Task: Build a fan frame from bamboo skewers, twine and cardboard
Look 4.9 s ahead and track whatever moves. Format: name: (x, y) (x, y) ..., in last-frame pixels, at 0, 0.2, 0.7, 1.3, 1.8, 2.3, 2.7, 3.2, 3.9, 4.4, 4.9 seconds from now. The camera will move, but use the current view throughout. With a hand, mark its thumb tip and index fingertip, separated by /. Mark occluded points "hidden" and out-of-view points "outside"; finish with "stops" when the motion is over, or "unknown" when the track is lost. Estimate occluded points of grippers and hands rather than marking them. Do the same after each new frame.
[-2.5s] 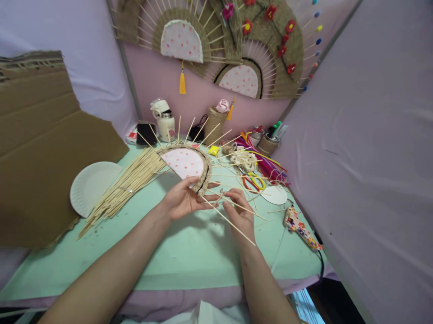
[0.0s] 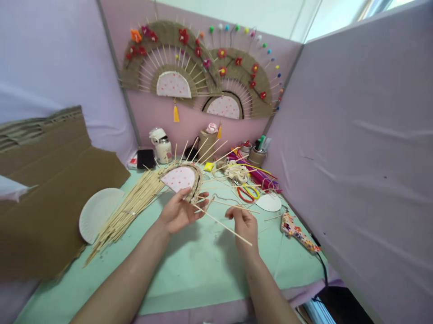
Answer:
cardboard and skewer fan frame: (187, 182) (192, 177) (213, 155) (195, 140) (199, 145) (201, 144) (222, 117) (197, 189) (197, 195) (198, 192) (213, 184)
jute twine strand: (216, 196) (221, 193) (233, 171) hidden hidden hidden hidden (228, 198) (224, 219) (239, 226) (243, 215)
left hand: (192, 190)/(203, 191) (196, 186)/(206, 188) (193, 161)/(216, 174) (201, 115)/(203, 105) (202, 102)/(201, 98) (208, 102)/(206, 100) (214, 124)/(226, 116) (216, 205)/(226, 196) (215, 216)/(224, 209) (213, 211)/(221, 207) (221, 187)/(225, 188)
right hand: (233, 206)/(228, 214) (237, 198)/(238, 188) (239, 133)/(235, 146) (203, 81)/(202, 100) (205, 122)/(207, 121) (224, 99)/(221, 106) (240, 116)/(237, 121) (237, 194)/(236, 196) (234, 214)/(229, 215) (296, 231)/(294, 223) (296, 231)/(295, 223)

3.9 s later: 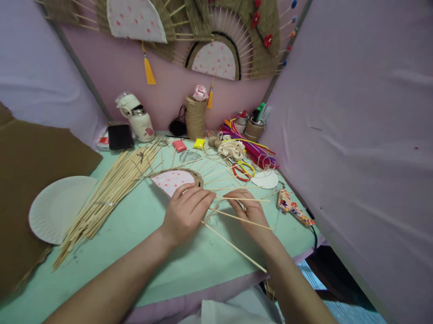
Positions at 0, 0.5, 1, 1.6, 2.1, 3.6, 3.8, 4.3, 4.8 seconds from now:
cardboard and skewer fan frame: (184, 181) (183, 178) (202, 167) (211, 152) (198, 138) stops
floral hot glue gun: (292, 207) (291, 202) (288, 202) (258, 185) hidden (231, 165) (230, 164) (232, 165) (240, 164)
jute twine strand: (218, 205) (235, 215) (241, 203) (230, 181) (211, 151) (209, 150) (210, 150) (210, 150) (213, 155)
left hand: (207, 204)/(217, 196) (204, 199)/(214, 194) (212, 171)/(218, 172) (208, 150)/(213, 150) (203, 138)/(199, 137) stops
right hand: (230, 199)/(223, 200) (293, 208)/(290, 200) (291, 208)/(290, 199) (246, 192)/(240, 187) unknown

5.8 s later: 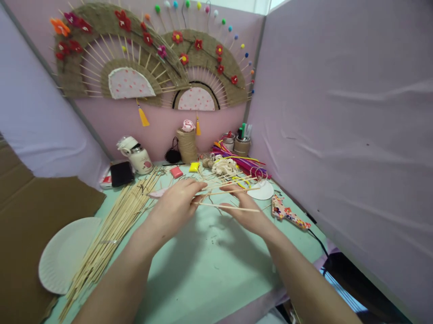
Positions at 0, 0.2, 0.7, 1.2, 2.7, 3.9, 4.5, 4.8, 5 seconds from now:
cardboard and skewer fan frame: (202, 191) (198, 192) (172, 194) (175, 198) (180, 214) stops
jute twine strand: (216, 206) (208, 200) (215, 201) (217, 209) (245, 230) (222, 219) (222, 219) (233, 217) (233, 216)
left hand: (201, 192)/(206, 188) (199, 198)/(205, 197) (198, 206)/(204, 208) (205, 215)/(207, 216) (207, 240)/(205, 237) (211, 241)/(206, 236) stops
right hand: (222, 204)/(221, 190) (208, 206)/(207, 198) (218, 198)/(218, 204) (220, 202)/(230, 212) (256, 233)/(259, 222) (222, 205)/(227, 209) (227, 206)/(231, 210) (241, 207)/(242, 209) (246, 206)/(245, 206)

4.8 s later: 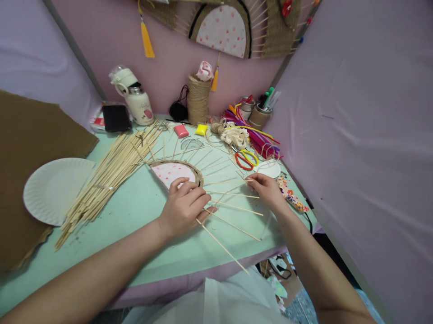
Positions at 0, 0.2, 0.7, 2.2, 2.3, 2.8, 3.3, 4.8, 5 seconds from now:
cardboard and skewer fan frame: (184, 173) (184, 173) (185, 173) (186, 175) (186, 175) (186, 175) (186, 175) (188, 184) (188, 183)
left hand: (214, 205)/(210, 201) (214, 205)/(211, 201) (212, 202)/(210, 199) (214, 203)/(212, 201) (215, 204)/(213, 201) (213, 204)/(213, 203) (213, 205)/(213, 204) (191, 223)/(189, 215) (200, 207)/(205, 205)
right hand: (246, 179)/(245, 181) (252, 179)/(250, 179) (258, 202)/(257, 205) (223, 198)/(224, 205) (223, 199)/(224, 205) (221, 198)/(224, 203) (221, 198)/(225, 203) (239, 198)/(232, 200) (238, 198)/(230, 201)

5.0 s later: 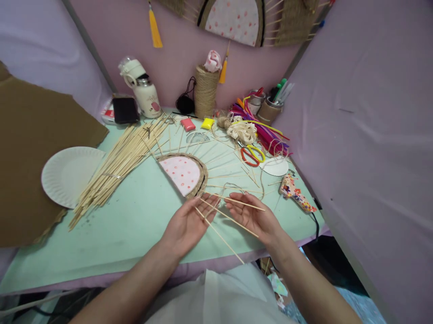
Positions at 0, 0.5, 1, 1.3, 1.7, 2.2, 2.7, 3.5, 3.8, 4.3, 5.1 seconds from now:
floral hot glue gun: (296, 193) (296, 193) (296, 193) (296, 193) (296, 193) (296, 193) (296, 193) (292, 189) (293, 190) (323, 182) (240, 186)
jute twine strand: (234, 185) (233, 187) (237, 189) (238, 191) (237, 193) (237, 198) (239, 197) (247, 204) (246, 203) (246, 204) (222, 196)
right hand: (241, 193)/(233, 196) (242, 195)/(237, 199) (255, 193)/(250, 197) (260, 186)/(253, 188) (247, 194)/(240, 188) (250, 200)/(246, 203) (256, 204)/(250, 207) (289, 197)/(297, 188) (293, 196)/(298, 184) (319, 193)/(312, 193) (244, 193)/(258, 204)

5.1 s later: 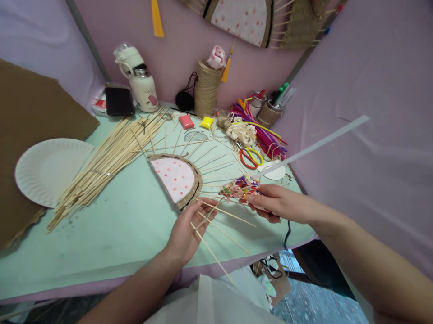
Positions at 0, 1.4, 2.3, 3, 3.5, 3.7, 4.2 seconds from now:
floral hot glue gun: (242, 191) (237, 191) (241, 189) (299, 199) stops
jute twine strand: (221, 200) (218, 201) (228, 200) (244, 206) (240, 203) (228, 198) (225, 196)
right hand: (245, 198)/(258, 210) (240, 198)/(252, 210) (245, 196)/(262, 207) (296, 206)/(297, 198) (265, 200)/(260, 197) (239, 201)/(233, 193) (232, 195)/(231, 193)

